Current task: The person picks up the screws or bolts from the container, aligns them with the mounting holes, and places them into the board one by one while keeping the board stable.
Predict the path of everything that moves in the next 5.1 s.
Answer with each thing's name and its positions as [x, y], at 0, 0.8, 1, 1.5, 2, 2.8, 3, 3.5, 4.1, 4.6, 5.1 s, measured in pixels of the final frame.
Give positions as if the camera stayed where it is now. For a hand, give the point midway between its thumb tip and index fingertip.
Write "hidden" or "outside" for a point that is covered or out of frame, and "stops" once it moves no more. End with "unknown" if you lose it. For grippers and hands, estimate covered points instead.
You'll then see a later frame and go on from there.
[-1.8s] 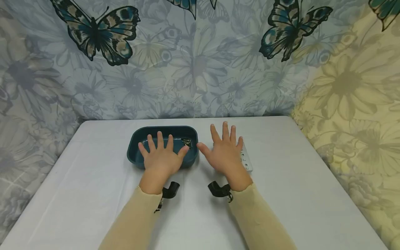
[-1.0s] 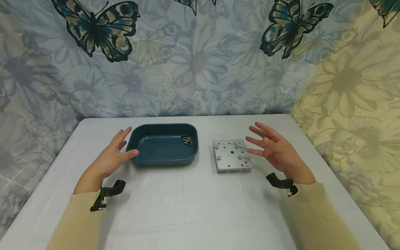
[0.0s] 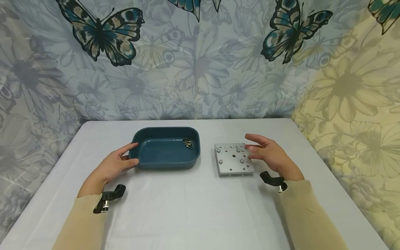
small silver screw: hidden hidden hidden hidden hidden [186, 145] [185, 140] [191, 133] [213, 139] [227, 146] [233, 150]
left hand: [142, 152] [188, 140] [192, 143] [195, 146] [194, 147] [192, 146] [192, 141] [198, 134] [219, 140] [235, 147] [240, 151]
right hand: [252, 142] [249, 160] stops

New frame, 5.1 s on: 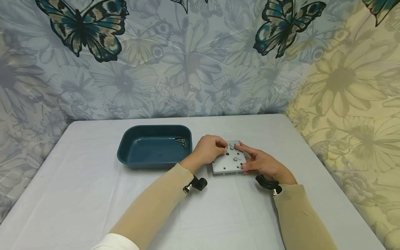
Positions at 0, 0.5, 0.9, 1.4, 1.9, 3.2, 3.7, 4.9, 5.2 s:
left hand: [233, 149] [235, 152] [235, 153] [231, 134] [184, 118] [191, 150] [190, 151] [189, 140] [194, 139]

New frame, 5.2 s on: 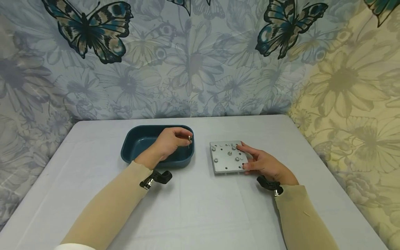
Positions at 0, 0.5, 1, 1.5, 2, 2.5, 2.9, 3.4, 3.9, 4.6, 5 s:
small silver screw: [189, 138] [206, 144] [220, 152] [224, 158] [227, 163] [227, 165] stops
left hand: [197, 140] [214, 145] [225, 152] [232, 159] [234, 163] [235, 165] [234, 165] [235, 160] [188, 125] [188, 143] [188, 145]

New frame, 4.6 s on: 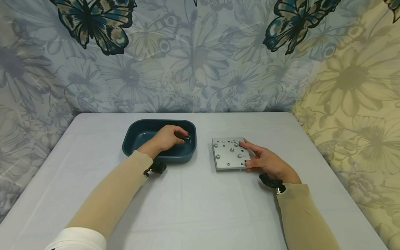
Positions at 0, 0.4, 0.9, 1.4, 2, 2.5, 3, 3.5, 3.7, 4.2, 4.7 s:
small silver screw: hidden hidden hidden hidden hidden hidden [178, 139] [179, 133] [181, 133] [191, 130] [200, 130]
left hand: [191, 139] [190, 141] [188, 141] [188, 142] [186, 142] [185, 141] [184, 140] [186, 134] [188, 133] [197, 130] [206, 131]

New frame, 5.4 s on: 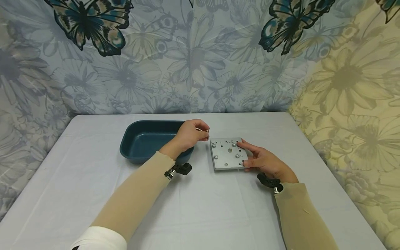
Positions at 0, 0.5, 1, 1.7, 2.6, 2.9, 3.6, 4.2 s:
small silver screw: [207, 132] [214, 135] [216, 138] [217, 139] stops
left hand: [214, 133] [221, 134] [223, 136] [223, 138] [190, 136] [189, 141] [191, 142] [193, 145]

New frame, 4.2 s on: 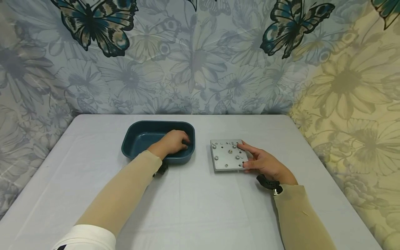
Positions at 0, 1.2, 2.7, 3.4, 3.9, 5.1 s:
small silver screw: hidden [185, 135] [213, 131] [222, 139] [224, 144] [222, 146]
left hand: [194, 146] [193, 136] [220, 132] [230, 138] [231, 142] [189, 138]

